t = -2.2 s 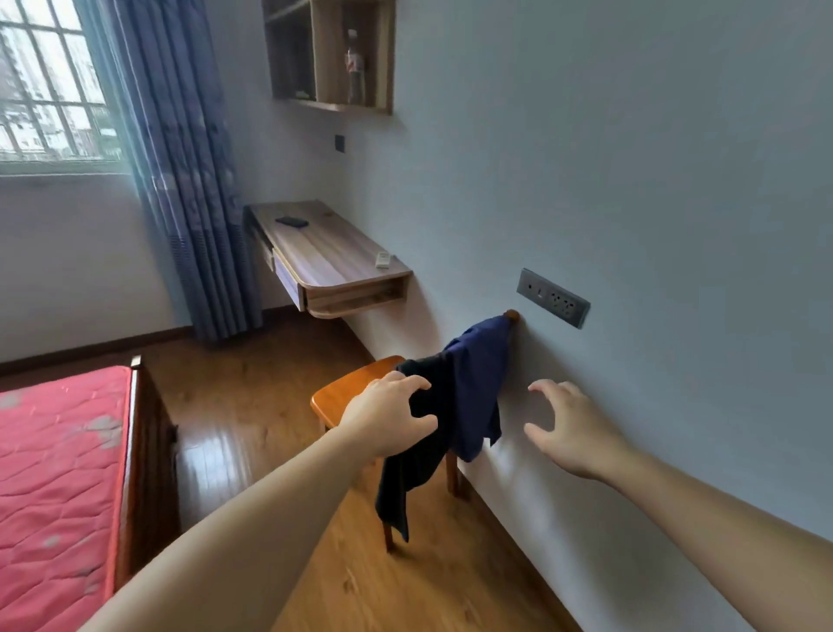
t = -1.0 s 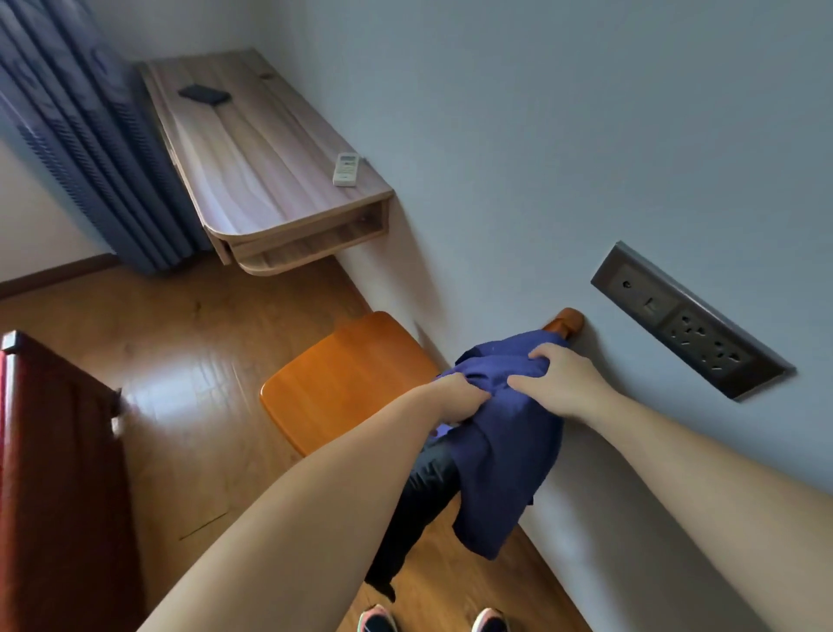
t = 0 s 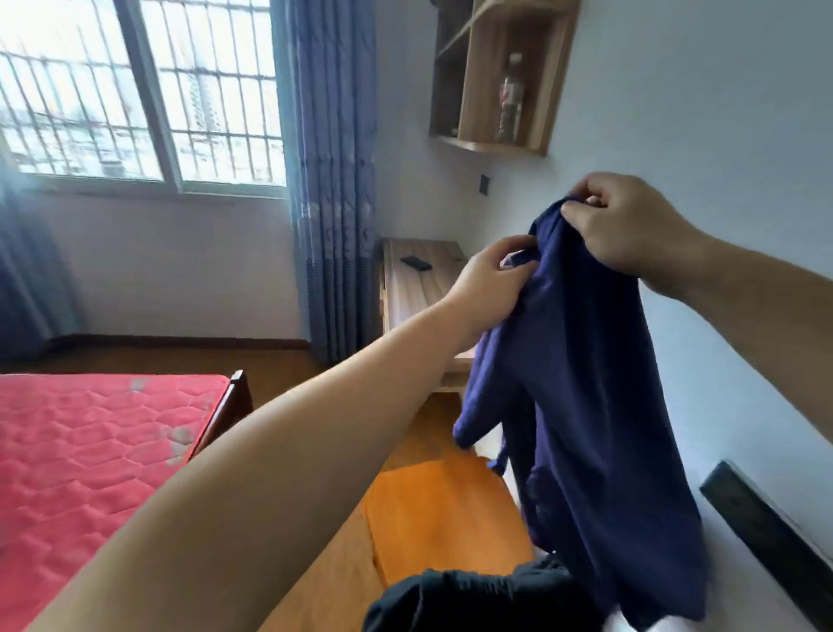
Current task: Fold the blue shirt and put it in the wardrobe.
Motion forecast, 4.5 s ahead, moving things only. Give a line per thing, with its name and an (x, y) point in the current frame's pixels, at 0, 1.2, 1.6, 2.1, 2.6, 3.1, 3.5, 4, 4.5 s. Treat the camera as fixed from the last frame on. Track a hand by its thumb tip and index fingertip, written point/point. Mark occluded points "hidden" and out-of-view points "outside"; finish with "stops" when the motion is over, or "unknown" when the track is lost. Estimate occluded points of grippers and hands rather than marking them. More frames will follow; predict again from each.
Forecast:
blue button-up shirt: (586, 404) hidden hidden hidden hidden hidden outside outside outside

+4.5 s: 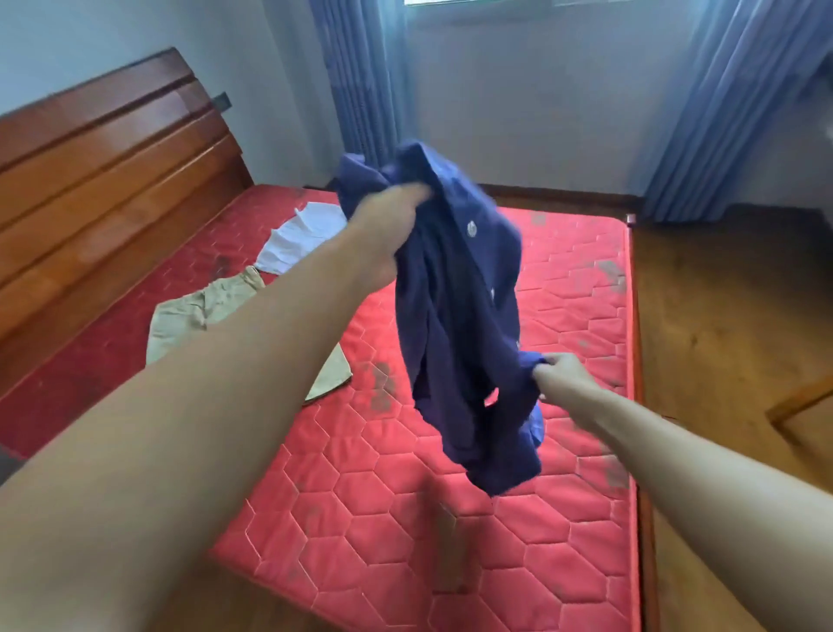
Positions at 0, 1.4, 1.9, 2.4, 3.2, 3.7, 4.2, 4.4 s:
blue button-up shirt: (462, 326) (566, 358) (580, 358) (531, 441) (497, 339) (464, 238) (445, 425) (436, 483)
left hand: (451, 184)/(438, 194) (485, 267)/(496, 275) (449, 262)/(455, 267) (390, 422)/(397, 413) (407, 197)/(423, 186) (390, 198)/(406, 200) (342, 450)/(356, 452) (345, 486)/(360, 486)
right hand: (532, 377)/(515, 381) (626, 146)/(624, 195) (706, 224)/(706, 229) (657, 443)/(664, 436) (586, 197)/(567, 193) (611, 246)/(607, 233) (549, 517)/(551, 527) (535, 492)/(535, 492)

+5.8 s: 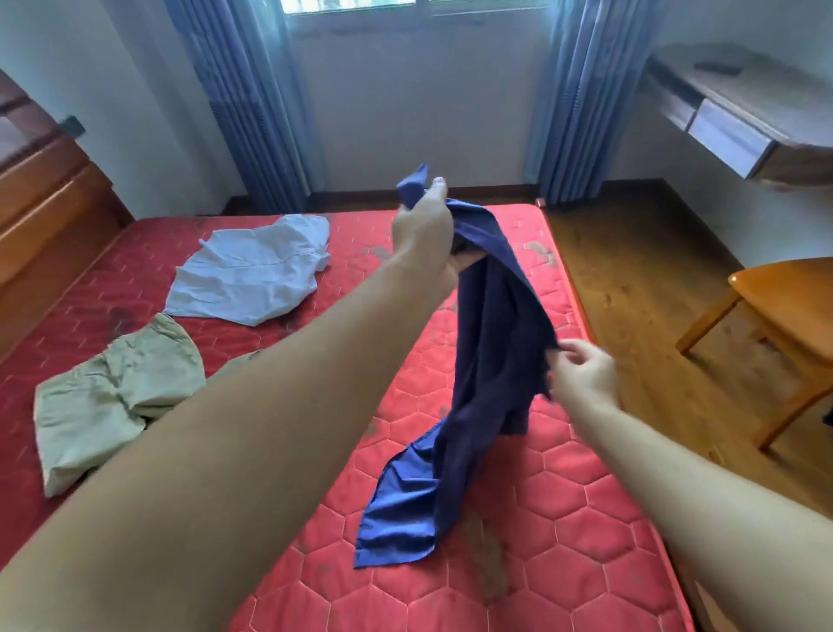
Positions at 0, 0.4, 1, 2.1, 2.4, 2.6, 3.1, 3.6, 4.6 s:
blue button-up shirt: (484, 378) (456, 371) (450, 210) (494, 569) (498, 584) (492, 573) (487, 530) (513, 520) (455, 259)
left hand: (445, 186)/(447, 197) (381, 266)/(380, 263) outside (377, 562)/(379, 556) (369, 568)/(359, 548) (388, 531)/(383, 528) (465, 443)/(472, 454) (483, 414)/(500, 386) outside
right hand: (546, 350)/(541, 352) (560, 289)/(561, 288) outside (599, 579)/(599, 582) (618, 531)/(625, 550) (590, 504)/(611, 532) (503, 443)/(493, 448) (508, 379)/(487, 402) outside

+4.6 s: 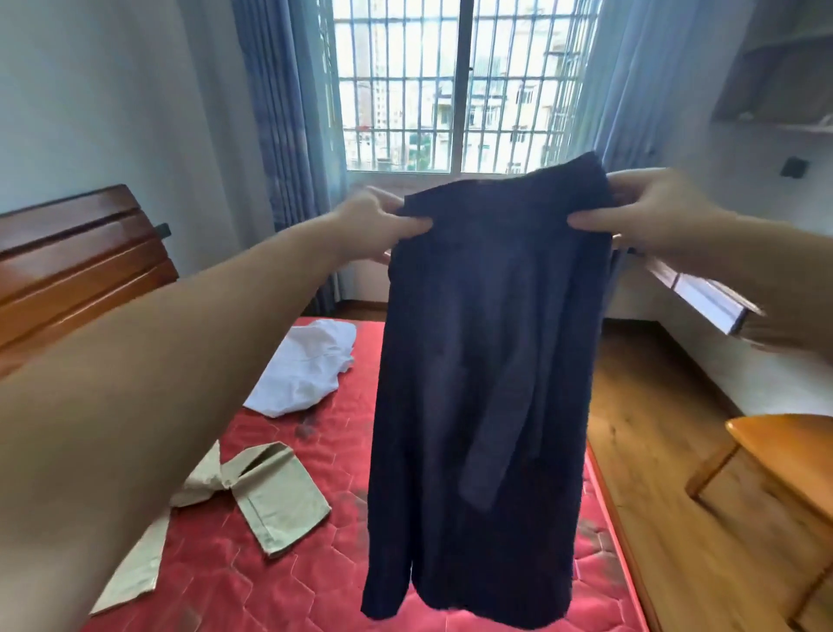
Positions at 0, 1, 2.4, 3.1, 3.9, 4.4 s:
blue button-up shirt: (488, 397) (475, 462) (453, 582) (449, 599) (454, 576) (449, 553)
left hand: (434, 226)/(432, 236) (444, 365)/(448, 370) outside outside (423, 535)/(427, 530) (422, 497)/(413, 477)
right hand: (567, 225)/(557, 204) (521, 367)/(515, 368) outside outside (484, 529)/(485, 539) (466, 485)/(473, 471)

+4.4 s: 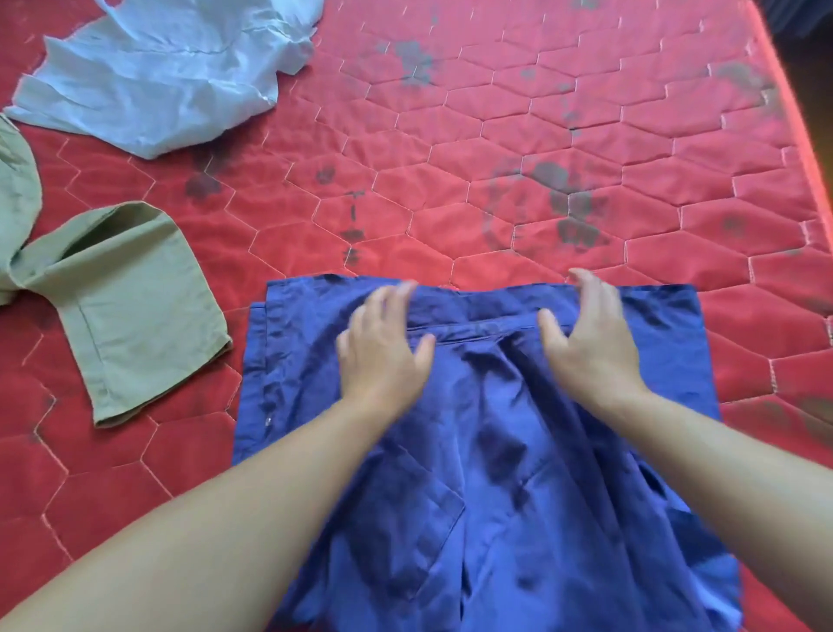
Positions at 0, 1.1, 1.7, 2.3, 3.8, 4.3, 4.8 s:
blue button-up shirt: (482, 456) (527, 499) (583, 581) outside outside (496, 519) (499, 509)
left hand: (429, 330)/(411, 285) outside/(590, 593) outside outside (354, 589)/(354, 617) (340, 387)/(336, 381) (397, 510)/(368, 443)
right hand: (544, 311)/(563, 278) (656, 551)/(670, 476) outside outside (764, 549)/(750, 561) (641, 363)/(669, 321) (538, 485)/(537, 424)

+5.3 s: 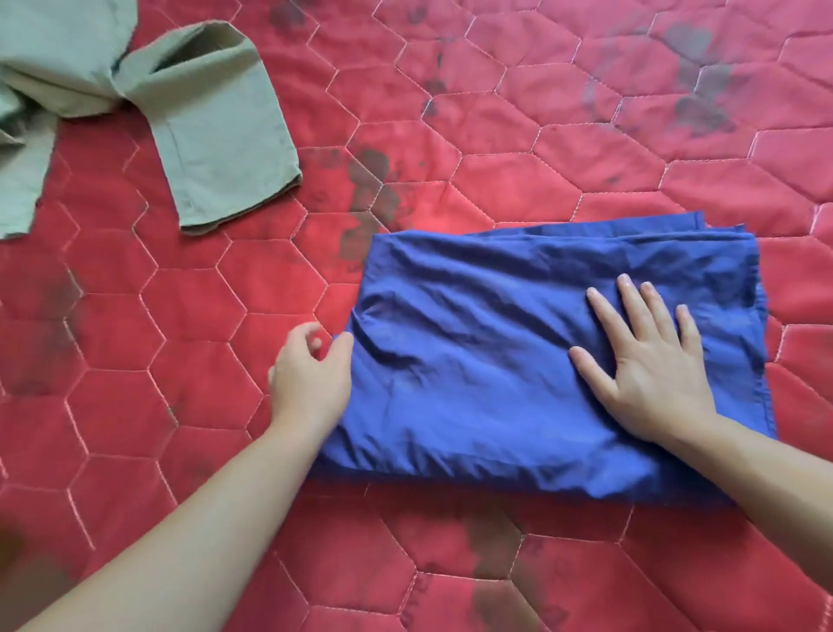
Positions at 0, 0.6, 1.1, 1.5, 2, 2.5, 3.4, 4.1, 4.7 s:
blue button-up shirt: (547, 358) (524, 369) (480, 399) (500, 391) (505, 359) (507, 376) (525, 367) (524, 389) (567, 397)
left hand: (348, 331)/(320, 325) (327, 416)/(316, 403) (342, 449)/(315, 457) (334, 447)/(318, 425) (323, 430)/(323, 403) (437, 395)/(418, 333) (423, 454)/(417, 396) (331, 462)/(341, 456) (444, 442)/(433, 470)
right hand: (578, 349)/(594, 297) (390, 397)/(365, 358) (367, 395)/(367, 397) (344, 409)/(356, 410) (339, 376)/(323, 346) (534, 353)/(539, 302) (512, 469)/(515, 407) (416, 545)/(430, 464) (418, 492)/(409, 443)

